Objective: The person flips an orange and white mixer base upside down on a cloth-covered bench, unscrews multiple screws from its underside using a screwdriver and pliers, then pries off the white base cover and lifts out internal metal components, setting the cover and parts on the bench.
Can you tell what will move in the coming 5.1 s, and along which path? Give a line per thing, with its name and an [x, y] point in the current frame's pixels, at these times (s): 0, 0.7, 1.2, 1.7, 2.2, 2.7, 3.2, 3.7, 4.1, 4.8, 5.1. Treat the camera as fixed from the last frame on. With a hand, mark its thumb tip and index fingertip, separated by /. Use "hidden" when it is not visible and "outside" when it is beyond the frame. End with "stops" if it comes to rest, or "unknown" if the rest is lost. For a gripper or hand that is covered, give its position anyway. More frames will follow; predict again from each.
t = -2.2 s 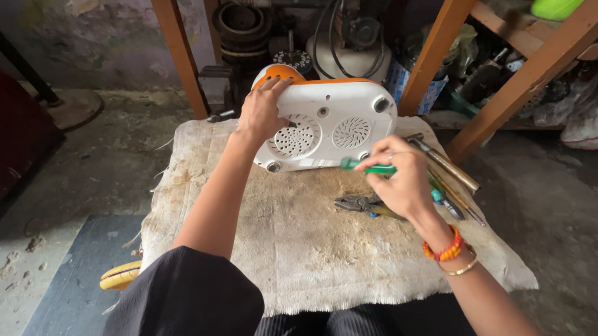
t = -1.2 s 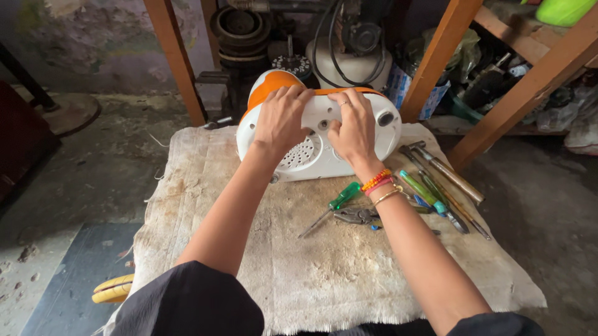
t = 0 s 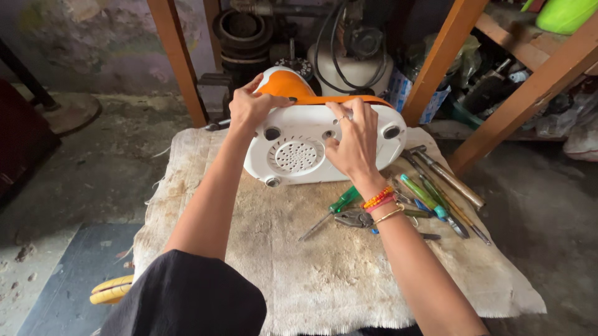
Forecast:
orange and white mixer base: [321, 134] [319, 128] [324, 131] [332, 130] stops
green-handled screwdriver: [334, 211] [334, 211] [333, 212] [334, 188] [324, 156] [311, 166] [313, 162] [311, 162] stops
left hand: [288, 105]/[260, 77] [269, 143]/[245, 111] [280, 155]/[243, 127] [296, 180]/[257, 144] [296, 181]/[261, 151] [299, 168]/[253, 147] [294, 168]/[259, 141] stops
right hand: [335, 139]/[332, 105] [373, 128]/[397, 100] [352, 202]/[337, 196] [362, 185]/[357, 177] [348, 167]/[353, 156] [323, 176]/[335, 170] [322, 173]/[329, 163] [322, 178]/[321, 165] [317, 168]/[326, 156] [312, 174]/[317, 160] [302, 179]/[315, 149]

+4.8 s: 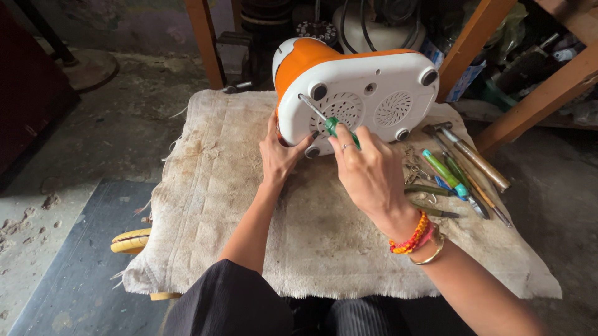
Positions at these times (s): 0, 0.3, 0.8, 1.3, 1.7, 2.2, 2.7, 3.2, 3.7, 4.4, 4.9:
right hand: [332, 142]/[338, 129] [321, 147]/[337, 116] [332, 141]/[335, 117] [343, 144]/[334, 127] [343, 140]/[342, 126] [340, 136]/[348, 119] [339, 146]/[345, 123] [339, 142]/[349, 127] [330, 147]/[344, 123] [338, 142]/[337, 127] [340, 145]/[342, 125]

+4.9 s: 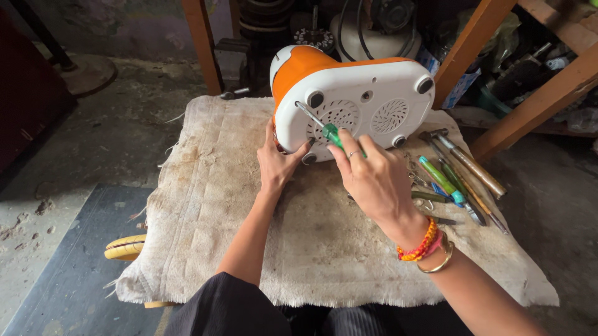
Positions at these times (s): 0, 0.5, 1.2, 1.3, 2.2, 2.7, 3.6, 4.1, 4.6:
green-handled screwdriver: [330, 132] [329, 132] [328, 131] [328, 131] [328, 133] [367, 172] [356, 177] stops
left hand: [308, 144]/[275, 114] [308, 144]/[274, 114] [307, 143]/[275, 114] [307, 143]/[275, 115] [307, 146]/[266, 111] [305, 145]/[271, 115] [300, 155]/[281, 112] [317, 155]/[287, 112] [302, 140]/[264, 111]
right hand: [338, 153]/[339, 133] [332, 146]/[342, 130] [342, 154]/[330, 138] [338, 155]/[328, 139] [335, 155]/[333, 136] [389, 182]/[381, 176] [325, 105]/[308, 89] [336, 121]/[320, 106] [378, 179]/[372, 167]

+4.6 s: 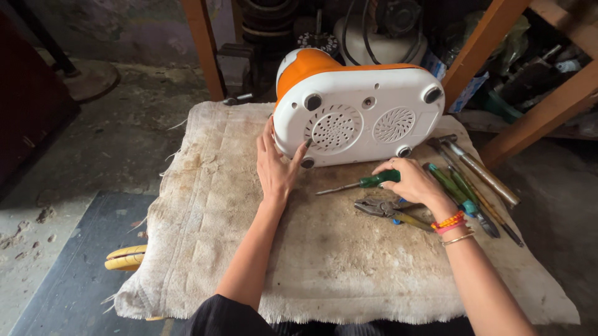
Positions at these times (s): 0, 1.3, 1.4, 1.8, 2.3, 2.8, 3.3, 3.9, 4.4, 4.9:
green-handled screwdriver: [363, 183] [314, 144] [314, 143] [316, 147] [348, 140] [342, 140] [336, 144] [339, 141] stops
left hand: [306, 146]/[268, 117] [305, 148]/[278, 134] [305, 146]/[278, 133] [307, 147]/[280, 136] [315, 148]/[285, 139] stops
right hand: [384, 185]/[377, 173] [309, 167]/[324, 165] [309, 164]/[324, 162] [311, 166]/[320, 153] [360, 157]/[347, 146] [348, 151]/[341, 139] [336, 157]/[341, 140] [345, 152]/[340, 138] [341, 152]/[347, 144] [349, 146]/[358, 150]

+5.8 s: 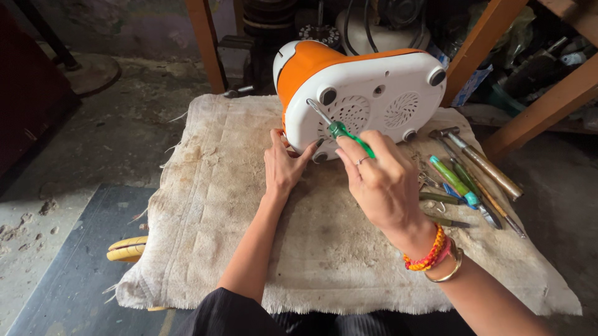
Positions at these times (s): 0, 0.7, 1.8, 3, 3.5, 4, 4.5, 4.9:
left hand: [316, 144]/[285, 132] [316, 144]/[285, 133] [314, 145]/[284, 133] [315, 142]/[279, 121] [317, 123]/[292, 92] [318, 123]/[294, 95] [317, 139]/[281, 110] [317, 140]/[286, 117]
right hand: [342, 151]/[343, 138] [357, 151]/[346, 136] [350, 146]/[356, 130] [343, 143]/[356, 135] [331, 155]/[339, 136] [352, 159]/[340, 146] [340, 148]/[352, 132] [333, 156]/[337, 133]

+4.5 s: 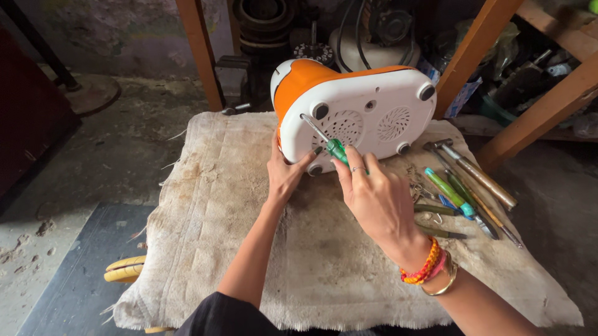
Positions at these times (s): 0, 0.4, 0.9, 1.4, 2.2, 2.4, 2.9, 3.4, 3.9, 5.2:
green-handled screwdriver: [334, 147] [331, 146] [321, 141] [320, 137] [323, 138] [321, 139] [322, 137] [323, 141] [316, 142] [323, 135]
right hand: [336, 163]/[347, 147] [329, 171]/[332, 148] [326, 163]/[321, 152] [318, 147]/[329, 136] [331, 155]/[321, 131] [316, 163]/[319, 141] [328, 143]/[332, 138] [320, 154]/[343, 137] [312, 164]/[315, 150] [340, 161]/[327, 145]

